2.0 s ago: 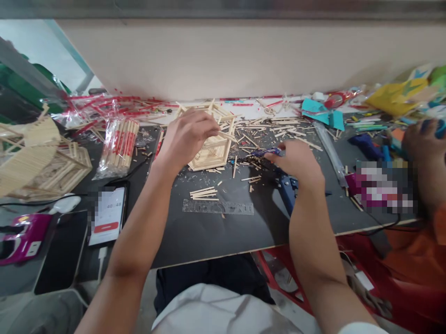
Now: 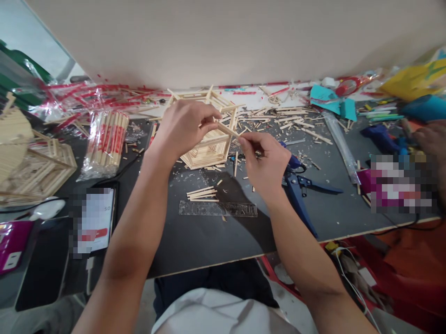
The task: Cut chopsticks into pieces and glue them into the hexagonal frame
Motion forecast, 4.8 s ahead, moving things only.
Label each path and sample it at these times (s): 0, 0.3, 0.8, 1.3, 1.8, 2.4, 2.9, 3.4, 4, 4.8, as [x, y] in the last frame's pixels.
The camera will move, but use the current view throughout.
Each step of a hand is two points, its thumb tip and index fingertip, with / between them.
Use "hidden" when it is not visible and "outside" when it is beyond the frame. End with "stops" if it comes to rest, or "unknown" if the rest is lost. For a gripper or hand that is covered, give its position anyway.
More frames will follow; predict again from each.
hexagonal chopstick frame: [205, 130] [205, 130] [205, 130] [205, 130] [205, 130] [200, 131] [196, 127] [192, 124] stops
short chopstick piece: [229, 131] [230, 130] [231, 131] [230, 132] [232, 131] hidden hidden [200, 144] stops
left hand: [218, 126]/[222, 122] [218, 125]/[220, 124] [219, 125]/[221, 126] [222, 126]/[220, 127] [202, 111]/[207, 110] [194, 153]/[199, 155] [178, 139]/[179, 142] [197, 143]/[196, 143] [200, 145]/[196, 145] [198, 147]/[195, 145]
right hand: [244, 139]/[240, 141] [245, 139]/[241, 140] [246, 139]/[241, 139] [245, 142]/[241, 140] [254, 139]/[250, 134] [233, 110]/[231, 112] [231, 117]/[227, 116] [202, 130]/[200, 132] [198, 132]/[197, 135] [198, 133]/[196, 135]

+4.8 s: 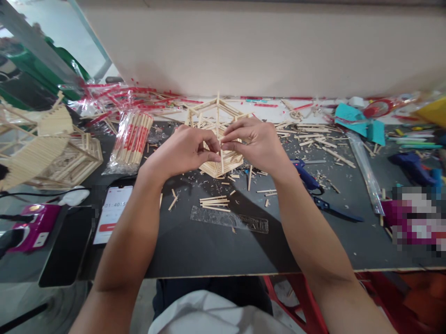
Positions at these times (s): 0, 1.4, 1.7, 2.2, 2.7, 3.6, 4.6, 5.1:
short chopstick piece: [222, 157] [221, 156] [222, 156] [221, 157] [221, 157] [221, 156] [200, 146] [186, 140]
left hand: [220, 157]/[217, 155] [219, 151]/[215, 146] [219, 148]/[217, 146] [218, 148]/[217, 146] [217, 149]/[214, 149] [222, 155]/[216, 148] [200, 140]/[204, 144] [188, 129]/[194, 128]
right hand: [222, 144]/[220, 146] [224, 142]/[220, 145] [223, 142]/[220, 145] [225, 141]/[220, 145] [224, 142]/[221, 145] [223, 151]/[222, 146] [242, 165]/[238, 148] [230, 169]/[227, 154]

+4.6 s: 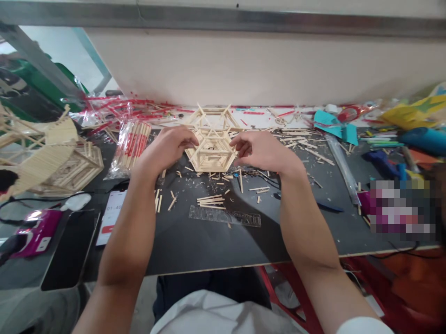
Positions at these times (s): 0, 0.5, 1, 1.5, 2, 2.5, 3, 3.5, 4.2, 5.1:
blue hot glue gun: [284, 168] [284, 168] [284, 168] [282, 167] [273, 119] [252, 117] [247, 120] [247, 123] [248, 125] [247, 131]
short chopstick piece: [197, 149] [184, 144] [182, 144] hidden hidden hidden hidden hidden hidden hidden
left hand: [196, 145]/[199, 147] [185, 135]/[191, 134] [168, 130]/[175, 125] [205, 152]/[209, 146] [211, 154]/[208, 155] [211, 154]/[209, 153] stops
right hand: [234, 165]/[229, 150] [224, 168]/[220, 155] [280, 150]/[281, 152] [283, 177]/[286, 173] [264, 130]/[272, 120] [251, 126]/[254, 115] [248, 130]/[250, 116] [247, 131]/[250, 118] [248, 134]/[250, 123] [252, 140]/[252, 132]

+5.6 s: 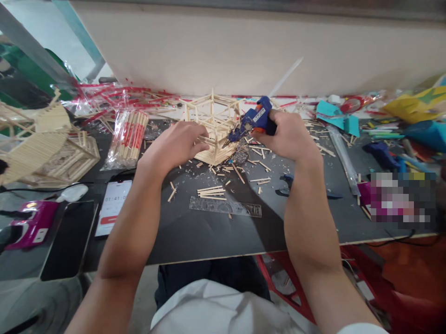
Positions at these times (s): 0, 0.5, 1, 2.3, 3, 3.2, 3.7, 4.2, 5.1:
blue hot glue gun: [254, 119] [265, 155] [274, 157] [274, 157] [274, 157] [274, 157] hidden hidden hidden
short chopstick piece: [210, 188] [210, 188] [209, 192] [217, 137] [217, 136] [217, 137] [218, 137] [219, 142] [221, 140]
left hand: [208, 144]/[207, 139] [200, 141]/[201, 140] [197, 145]/[199, 144] [212, 131]/[216, 130] [214, 132]/[215, 132] [214, 133]/[214, 133] [214, 132]/[216, 134] [215, 133]/[217, 135] [218, 138]/[217, 135]
right hand: [254, 135]/[261, 133] [262, 158]/[270, 159] [216, 192]/[216, 195] [218, 148]/[224, 149] [215, 146]/[219, 144] [216, 145]/[218, 144] [219, 143]/[221, 146] [220, 157]/[218, 148] [221, 159]/[218, 140]

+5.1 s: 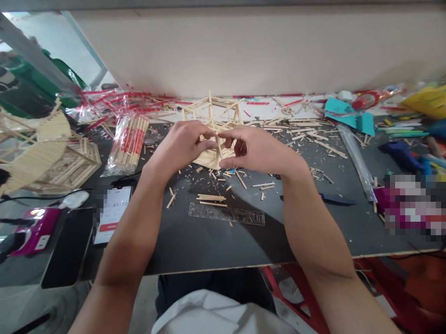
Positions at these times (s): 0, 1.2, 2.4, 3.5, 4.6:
left hand: [216, 143]/[216, 140] [216, 143]/[218, 140] [218, 146]/[213, 131] [213, 140]/[212, 139] [211, 143]/[214, 142]
right hand: [219, 165]/[216, 145] [221, 163]/[214, 140] [223, 164]/[217, 143] [220, 140]/[226, 137] [219, 140]/[225, 138]

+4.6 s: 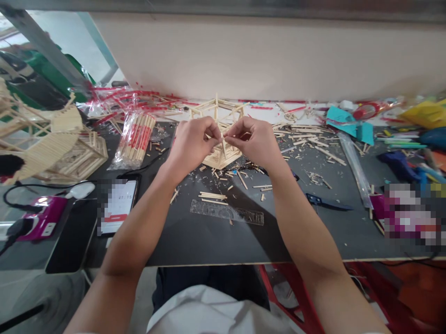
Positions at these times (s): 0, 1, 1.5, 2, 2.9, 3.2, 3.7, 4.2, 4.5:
short chopstick piece: [224, 146] [223, 145] [221, 143] [211, 147] [198, 139] [198, 138] [196, 138] [196, 141] [192, 138]
left hand: [217, 142]/[220, 141] [207, 172]/[211, 170] [213, 175]/[211, 177] [207, 163]/[205, 162] [212, 169]/[209, 171] [207, 170]/[211, 171] [211, 171]/[217, 167] [241, 154]/[235, 142] [231, 152]/[226, 144]
right hand: [224, 140]/[229, 138] [246, 151]/[246, 148] [241, 152]/[246, 141] [237, 153]/[237, 150] [203, 239]/[207, 241] [253, 150]/[245, 151] [237, 138]/[235, 144] [260, 138]/[257, 142] [355, 163]/[334, 177]

